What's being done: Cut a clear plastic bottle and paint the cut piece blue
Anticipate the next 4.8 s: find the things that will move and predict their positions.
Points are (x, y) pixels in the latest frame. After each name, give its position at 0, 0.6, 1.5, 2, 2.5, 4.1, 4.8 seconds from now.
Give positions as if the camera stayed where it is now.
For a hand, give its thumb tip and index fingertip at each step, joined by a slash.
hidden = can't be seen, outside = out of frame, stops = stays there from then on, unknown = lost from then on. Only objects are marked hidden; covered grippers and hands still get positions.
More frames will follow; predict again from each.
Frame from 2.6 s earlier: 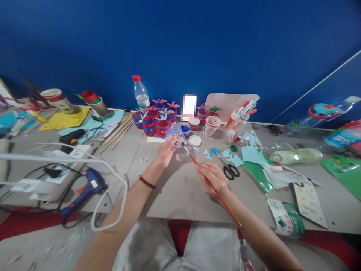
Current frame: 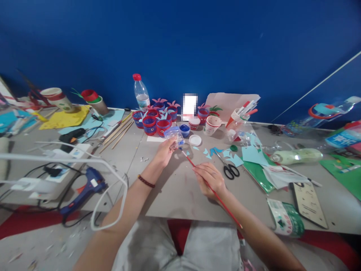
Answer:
long red paintbrush: (211, 188) (222, 177) (270, 118) (252, 109) hidden hidden (243, 178)
right hand: (199, 174)/(191, 169) (211, 164)/(202, 165) (251, 105)/(244, 106) (231, 111)/(229, 113) unknown

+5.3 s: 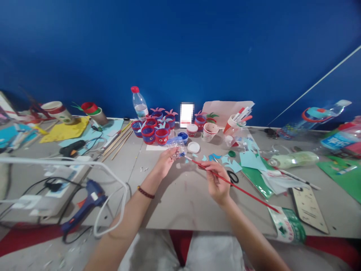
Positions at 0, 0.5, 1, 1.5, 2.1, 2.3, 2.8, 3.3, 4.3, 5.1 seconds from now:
long red paintbrush: (231, 184) (232, 180) (228, 167) (230, 165) (232, 167) (234, 168) (235, 175) (235, 184) (233, 187) (232, 191)
right hand: (209, 172)/(206, 171) (210, 169)/(208, 168) (212, 163)/(216, 163) (214, 161)/(220, 162) (214, 163)/(219, 165) (216, 162)/(221, 164) (213, 167)/(213, 166) (210, 172)/(208, 169) (209, 172)/(205, 170) (210, 174)/(205, 171)

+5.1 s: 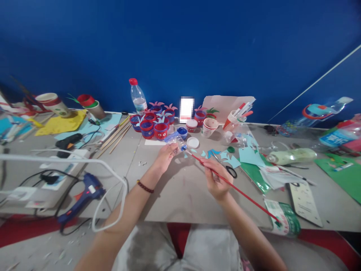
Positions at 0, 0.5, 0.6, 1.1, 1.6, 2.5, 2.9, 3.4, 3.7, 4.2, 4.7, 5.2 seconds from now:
clear plastic bottle piece with blue paint: (177, 143) (177, 143) (176, 143) (177, 144) (177, 144) (176, 143) (176, 142) (176, 142) (176, 142) (175, 141) (180, 145) (189, 150)
long red paintbrush: (231, 184) (229, 185) (228, 186) (226, 189) (227, 189) (228, 189) (230, 188) (229, 189) (231, 188) (229, 189) (228, 183) (220, 175)
left hand: (177, 144)/(176, 145) (177, 144)/(176, 145) (177, 144)/(176, 146) (177, 144)/(177, 145) (176, 143)/(175, 145) (176, 143)/(176, 143) (175, 143)/(176, 143) (174, 143)/(177, 142) (174, 143)/(176, 142) (173, 141)/(176, 140) (179, 145)/(180, 142) (188, 154)/(189, 147)
right hand: (208, 168)/(204, 165) (206, 169)/(202, 167) (205, 169)/(200, 167) (204, 170)/(198, 168) (205, 169)/(200, 167) (207, 168)/(201, 165) (208, 168)/(203, 164) (208, 169)/(203, 166) (208, 169)/(203, 165) (207, 170)/(202, 166) (213, 167)/(210, 162) (212, 163)/(207, 156)

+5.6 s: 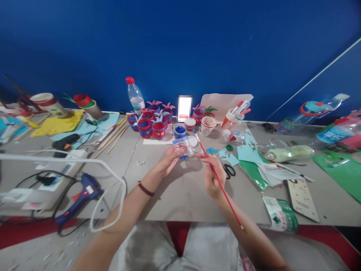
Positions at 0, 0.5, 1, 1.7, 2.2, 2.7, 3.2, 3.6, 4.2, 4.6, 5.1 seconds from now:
clear plastic bottle piece with blue paint: (183, 148) (174, 141) stops
long red paintbrush: (218, 179) (222, 189) (223, 189) (221, 188) (220, 189) (223, 190) (224, 191) (223, 190) (224, 190) (226, 191) (228, 192)
left hand: (185, 151)/(186, 146) (174, 142)/(176, 140) (175, 143)/(175, 139) (175, 142)/(176, 140) stops
right hand: (207, 165)/(201, 159) (207, 173)/(197, 167) (206, 172)/(195, 167) (206, 172)/(195, 166) (204, 173)/(195, 166) (206, 172)/(195, 166) (207, 172)/(196, 167) (207, 172)/(196, 167) (208, 173)/(197, 167) stops

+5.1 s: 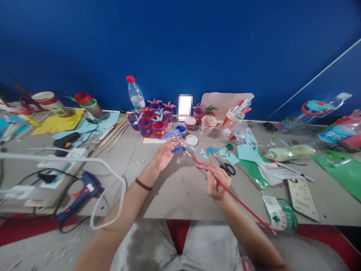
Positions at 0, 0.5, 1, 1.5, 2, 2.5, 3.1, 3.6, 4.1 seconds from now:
clear plastic bottle piece with blue paint: (175, 141) (176, 141) (175, 141) (182, 147) (186, 147) (178, 142) (174, 140) stops
long red paintbrush: (228, 190) (228, 191) (229, 191) (221, 173) (216, 173) (222, 185) (217, 191) (218, 191) (218, 187)
left hand: (174, 142)/(178, 140) (174, 143)/(178, 140) (173, 142)/(177, 140) (182, 150)/(184, 143) (186, 152)/(187, 143) (179, 144)/(180, 140) (175, 141)/(176, 138) stops
right hand: (210, 171)/(198, 166) (211, 171)/(199, 167) (211, 171)/(198, 167) (213, 161)/(206, 154) (207, 161)/(203, 152) (209, 168)/(201, 161) (200, 173)/(192, 172) (200, 173)/(192, 172) (204, 173)/(196, 163)

